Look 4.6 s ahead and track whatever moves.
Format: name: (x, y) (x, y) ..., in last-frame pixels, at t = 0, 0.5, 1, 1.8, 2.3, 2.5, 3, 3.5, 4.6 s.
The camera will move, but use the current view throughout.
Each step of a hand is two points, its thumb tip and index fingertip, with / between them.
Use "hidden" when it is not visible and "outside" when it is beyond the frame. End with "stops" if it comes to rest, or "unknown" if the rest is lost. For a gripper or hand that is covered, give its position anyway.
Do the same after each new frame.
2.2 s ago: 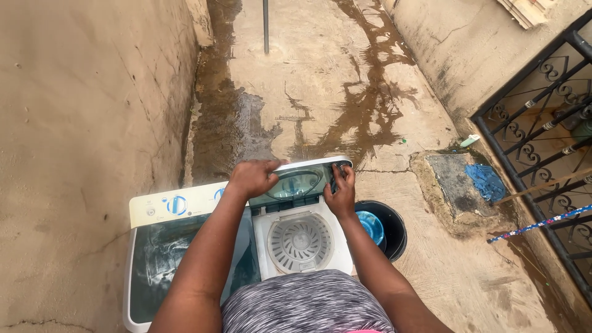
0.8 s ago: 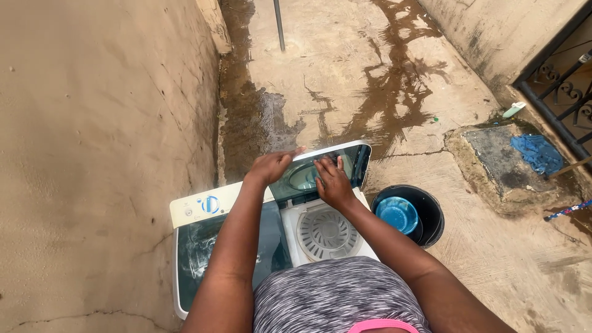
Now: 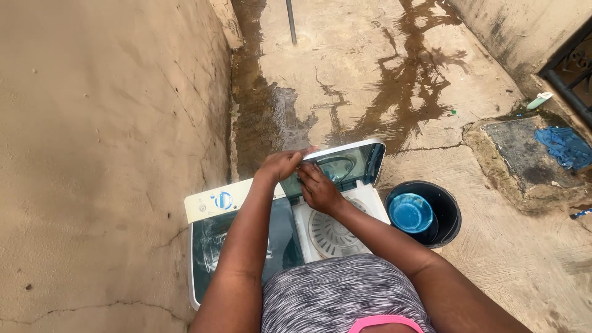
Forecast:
white-rimmed translucent spin tub lid: (332, 168) (334, 168) (339, 163) (337, 160) (341, 156) (343, 154) (339, 153) (339, 159) (333, 169)
black scrubbing rag: hidden (291, 192) (296, 194) (301, 198) (311, 202) (309, 199) (294, 195) hidden hidden
left hand: (301, 153)/(315, 148) (304, 154)/(310, 151) (311, 154)/(316, 146) (317, 152)/(318, 146) (318, 149)/(317, 145) (319, 148)/(318, 145) (315, 148)/(314, 145) (317, 151)/(317, 147) (317, 158)/(316, 154)
right hand: (303, 187)/(296, 168) (283, 197)/(277, 180) (293, 201)/(289, 193) (307, 204)/(299, 200) (312, 205)/(307, 201) (310, 206)/(306, 202) (289, 194)/(287, 195) (288, 182)/(290, 191) (298, 170)/(295, 175)

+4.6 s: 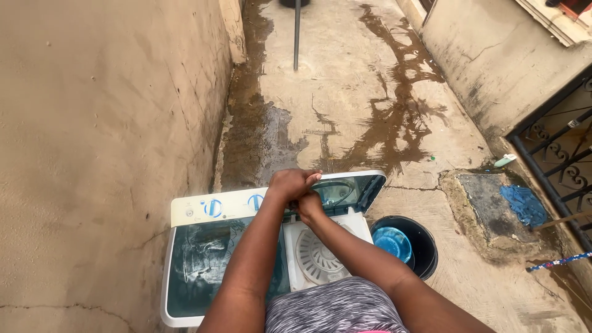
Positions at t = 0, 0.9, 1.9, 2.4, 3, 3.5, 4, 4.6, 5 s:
black scrubbing rag: hidden (346, 186) (346, 188) (353, 185) (330, 188) (353, 185) (351, 192) (353, 187) (341, 188)
right hand: (296, 186)/(292, 190) (343, 185)/(345, 182) (343, 183)/(345, 181) (362, 179)/(366, 178) (324, 183)/(326, 181) (354, 177)/(356, 177) (358, 185)/(360, 184) (361, 179)/(365, 179) (348, 180)/(351, 180)

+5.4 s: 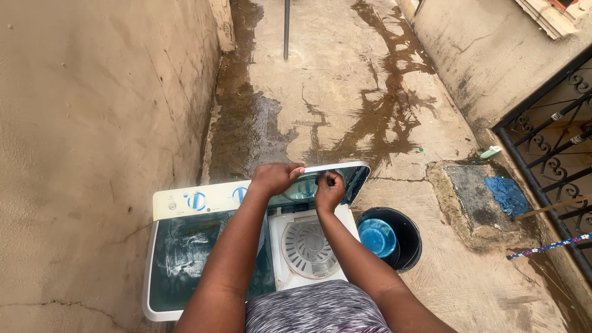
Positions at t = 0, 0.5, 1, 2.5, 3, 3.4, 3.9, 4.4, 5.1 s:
black scrubbing rag: (324, 180) (314, 185) hidden hidden (348, 179) (353, 179) (345, 182) (336, 180) hidden
right hand: (323, 173)/(326, 174) (306, 180)/(309, 177) (285, 189)/(287, 184) (321, 178)/(322, 172) (342, 174)/(343, 169) (350, 173)/(352, 167) (345, 180)/(346, 176) (337, 178)/(337, 174) (297, 196)/(290, 188)

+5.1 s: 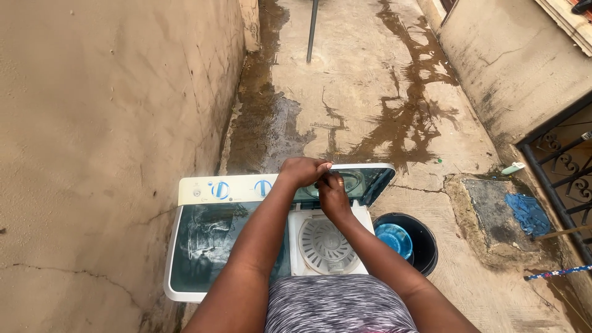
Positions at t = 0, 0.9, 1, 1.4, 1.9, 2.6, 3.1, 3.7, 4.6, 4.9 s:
white-rimmed translucent spin tub lid: (340, 182) (347, 185) (348, 186) (351, 184) (347, 185) (331, 199) (329, 209) (330, 214) (329, 228) (325, 231)
black scrubbing rag: hidden hidden hidden hidden (328, 217) (380, 235) (380, 238) (382, 253) (379, 275) (375, 279)
left hand: (331, 165)/(326, 163) (334, 167)/(331, 165) (336, 168)/(332, 165) (336, 168)/(333, 165) (334, 171)/(332, 167) (327, 214)/(327, 198) (328, 231)/(329, 213) (329, 251)/(331, 228) (325, 275)/(331, 254) (320, 282)/(330, 259)
right hand: (322, 186)/(316, 178) (299, 202)/(292, 189) (299, 201)/(292, 189) (302, 201)/(295, 193) (336, 219)/(333, 204) (395, 213)/(375, 215) (390, 225)/(378, 222) (389, 238)/(378, 238) (384, 265)/(373, 265) (376, 267)/(368, 268)

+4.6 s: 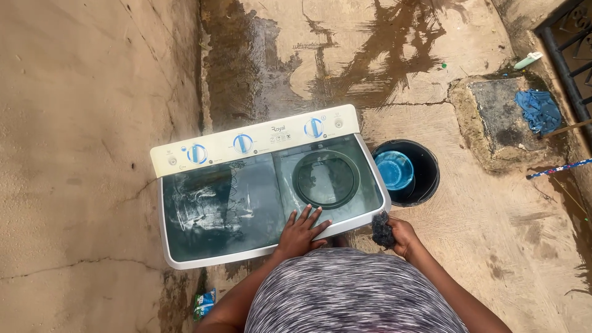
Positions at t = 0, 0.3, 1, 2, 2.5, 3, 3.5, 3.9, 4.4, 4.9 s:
black scrubbing rag: (382, 230) (378, 234) (378, 231) (378, 229) (377, 230) (379, 237) (375, 260) (390, 259) (418, 277) (417, 282)
left hand: (326, 243)/(330, 220) (322, 246)/(330, 223) (321, 241)/(330, 220) (318, 241)/(330, 219) (314, 242)/(330, 220) (298, 241)/(306, 216) (279, 264)/(284, 241) (301, 275)/(301, 253) (340, 306)/(334, 284) (337, 322)/(331, 300)
right hand: (386, 220)/(376, 220) (378, 221)/(370, 223) (377, 222)/(371, 224) (375, 220)/(372, 222) (375, 220)/(373, 222) (379, 222)/(376, 226) (378, 245)/(373, 246) (390, 246)/(385, 245) (417, 263)/(411, 261) (416, 269)/(409, 268)

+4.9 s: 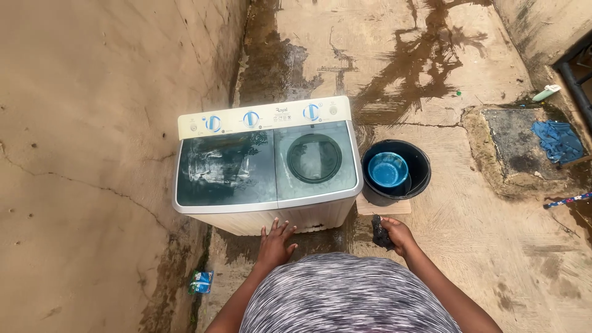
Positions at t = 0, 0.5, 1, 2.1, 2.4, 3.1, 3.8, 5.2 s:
black scrubbing rag: (381, 233) (359, 234) (341, 230) (320, 218) (311, 208) (302, 181) (303, 181) (304, 186)
left hand: (296, 246)/(294, 227) (270, 253)/(269, 234) (278, 244)/(277, 224) (313, 235)/(310, 209) (313, 221)/(312, 204) (279, 166)/(287, 167) (290, 158)/(307, 166) (281, 171)/(289, 168)
right hand: (380, 220)/(375, 220) (361, 221)/(357, 222) (347, 219)/(341, 218) (333, 215)/(325, 207) (319, 218)/(317, 201) (322, 205)/(323, 191) (315, 172)/(318, 169) (324, 183)/(326, 172)

